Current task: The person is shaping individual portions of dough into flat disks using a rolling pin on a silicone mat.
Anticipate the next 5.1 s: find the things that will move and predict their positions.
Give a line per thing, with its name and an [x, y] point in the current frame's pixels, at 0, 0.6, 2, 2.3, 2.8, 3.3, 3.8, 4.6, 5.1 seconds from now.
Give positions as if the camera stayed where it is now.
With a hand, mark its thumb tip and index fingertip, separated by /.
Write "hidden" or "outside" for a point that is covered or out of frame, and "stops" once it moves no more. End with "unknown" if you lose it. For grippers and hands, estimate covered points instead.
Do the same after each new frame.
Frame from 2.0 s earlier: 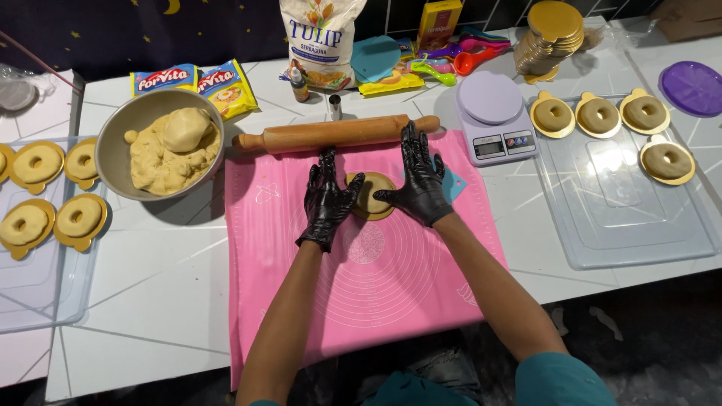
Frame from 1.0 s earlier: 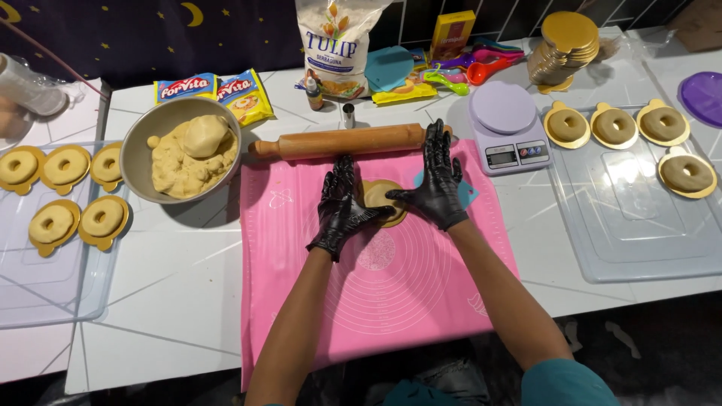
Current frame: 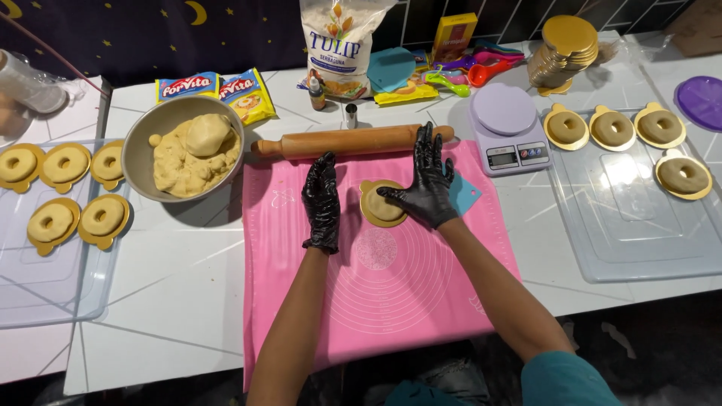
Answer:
small metal tube cutter: [351, 115] [351, 115] [345, 92] [379, 178] [388, 188] [387, 200] [391, 194] [369, 172] [377, 176]
left hand: [330, 171]/[329, 155] [330, 170]/[319, 156] [342, 171]/[340, 159] [362, 183]/[367, 171] [354, 177]/[361, 172] [363, 186]/[364, 173] [362, 186]/[363, 173] [370, 180]/[356, 156] [395, 188]/[386, 160]
right hand: [371, 198]/[413, 132] [373, 193]/[409, 134] [336, 98]/[339, 88] [373, 177]/[372, 160] [386, 196]/[396, 191] [391, 201]/[399, 202] [389, 188]/[402, 192] [373, 175]/[376, 151] [367, 192]/[365, 177]

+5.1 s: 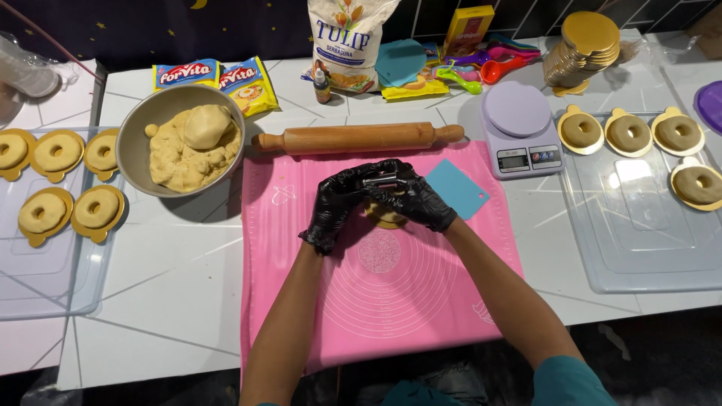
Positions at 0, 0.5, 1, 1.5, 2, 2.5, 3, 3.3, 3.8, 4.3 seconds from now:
dough ring on gold board: [388, 213] [388, 213] [388, 213] [388, 213] [391, 211] [391, 200] [395, 195] [401, 196] [560, 166] [653, 179]
small metal tube cutter: [381, 180] [406, 162] [388, 119] [367, 107] stops
left hand: [400, 195]/[392, 165] [197, 165]/[190, 168] [288, 154]/[286, 148] [305, 160]/[298, 158] [375, 205]/[362, 192] [379, 225]/[359, 186] [383, 221]/[360, 185] [386, 222]/[358, 187] [387, 225]/[361, 189] [392, 222]/[363, 187]
right hand: [370, 196]/[368, 180] [395, 167]/[398, 162] [387, 125]/[391, 121] [370, 100]/[378, 92] [365, 177]/[365, 171] [376, 167]/[365, 154] [405, 172]/[390, 159] [412, 197]/[405, 178] [567, 164]/[566, 145] [686, 188]/[675, 178]

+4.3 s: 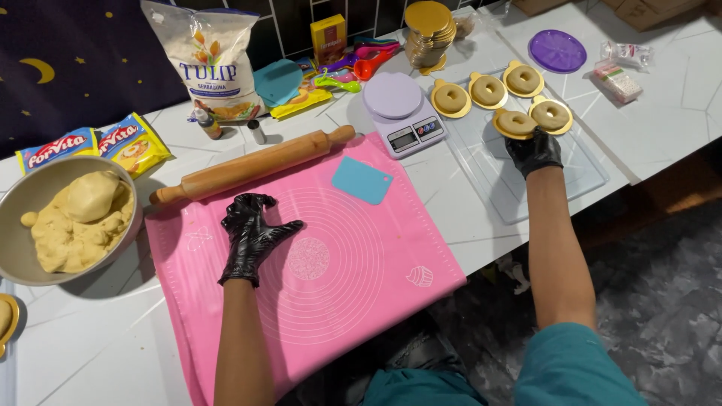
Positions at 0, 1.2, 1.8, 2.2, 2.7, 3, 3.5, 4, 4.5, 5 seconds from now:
portion of pale dough: [90, 195] [90, 195] [90, 195] [90, 195] [90, 195] [90, 195] [90, 195] [95, 193] [77, 198] [32, 209]
left hand: [305, 229]/[270, 206] [301, 231]/[269, 208] [299, 229]/[271, 206] [302, 230]/[269, 207] [301, 230]/[269, 207] [300, 231]/[268, 208] [289, 220]/[266, 202] [128, 203]/[63, 177] [75, 180]/[56, 179] outside
right hand: [541, 123]/[533, 117] [449, 124]/[498, 106] [512, 128]/[575, 135] [489, 141]/[560, 133] [487, 144]/[556, 126] [488, 141]/[558, 123] [350, 171]/[363, 141] [309, 220]/[302, 193] [315, 214]/[309, 185] [315, 213]/[309, 185]

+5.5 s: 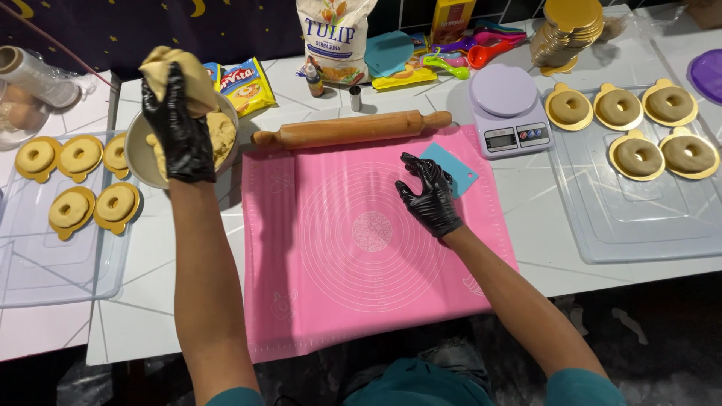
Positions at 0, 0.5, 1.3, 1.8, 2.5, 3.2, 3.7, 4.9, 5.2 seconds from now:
blue plastic dough scraper: [450, 169] [439, 169] [444, 180] [405, 144] [368, 170] [357, 169] [410, 183] [427, 170] [431, 171]
portion of pale dough: [180, 79] [376, 188] [381, 192] [377, 192] [370, 199] [378, 194] [385, 191] stops
small chunk of pale dough: hidden hidden hidden hidden hidden hidden [357, 195] [295, 152] [186, 133]
left hand: [177, 74]/[162, 59] [388, 229]/[384, 166] [385, 216]/[373, 165] [383, 214]/[367, 173] [371, 200]/[371, 173] [371, 207]/[364, 180] [370, 214]/[351, 174] [275, 143]/[280, 134] [163, 121]/[183, 113]
right hand: [399, 182]/[404, 158] [433, 171]/[448, 143] [436, 183]/[453, 150] [401, 141]/[410, 94] [375, 180]/[379, 148] [354, 172]/[365, 162] [411, 159]/[425, 150] [434, 153]/[447, 140] [435, 154]/[447, 140]

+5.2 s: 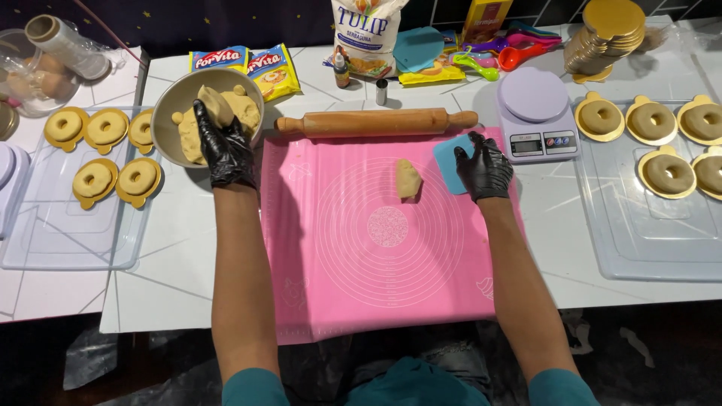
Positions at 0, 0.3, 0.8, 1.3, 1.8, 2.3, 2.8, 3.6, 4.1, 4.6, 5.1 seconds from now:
blue plastic dough scraper: [457, 164] [461, 160] [493, 169] stops
wooden rolling pin: [376, 122] [376, 122] [376, 122] [385, 123] [400, 160] [398, 166] [405, 186] [408, 186] [399, 154] [403, 183] [410, 231]
portion of pale dough: [407, 178] [407, 178] [407, 178] [407, 178] [407, 178] [407, 178] [410, 182] [411, 177] [409, 151] [409, 187] [416, 230]
small chunk of pale dough: [214, 106] [234, 110] stops
left hand: [194, 91]/[213, 87] [181, 106]/[198, 117] [356, 128]/[338, 105] [364, 147]/[346, 107] [386, 180]/[359, 153] [384, 162]/[356, 117] [391, 207]/[364, 161] [386, 211]/[363, 169] [373, 121]/[342, 102] [379, 181]/[361, 154] [373, 266]/[359, 233]
right hand: [458, 149]/[471, 136] [461, 147]/[472, 133] [439, 142]/[432, 110] [424, 139]/[432, 102] [438, 178]/[445, 136] [435, 157]/[449, 115] [439, 197]/[459, 151] [432, 193]/[460, 150] [427, 117]/[446, 95] [435, 179]/[448, 146] [452, 266]/[458, 229]

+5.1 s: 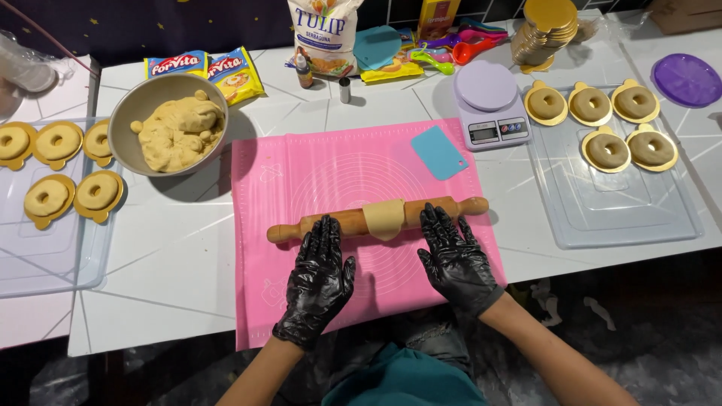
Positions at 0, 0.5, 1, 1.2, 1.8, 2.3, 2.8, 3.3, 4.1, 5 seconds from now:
wooden rolling pin: [379, 220] [370, 182] [369, 174] [373, 183] [375, 215] [368, 233] [371, 234] [361, 157] [368, 199] [364, 195]
portion of pale dough: [385, 219] [376, 184] [377, 174] [375, 171] [380, 166] [375, 97] [372, 181] stops
left hand: [347, 257]/[330, 226] [347, 186]/[322, 162] [349, 173]/[332, 159] [351, 199]/[332, 173] [348, 216]/[339, 205] [324, 207]/[338, 194] [342, 230]/[337, 202] [349, 182]/[329, 145] [350, 227]/[340, 204] [332, 190]/[310, 167]
right hand: [421, 250]/[423, 214] [400, 175]/[406, 143] [373, 158]/[365, 149] [370, 156]/[369, 156] [371, 125]/[371, 128] [375, 82]/[366, 80] [394, 202]/[386, 199] [397, 171]/[402, 145] [400, 225]/[423, 183] [390, 206]/[400, 165]

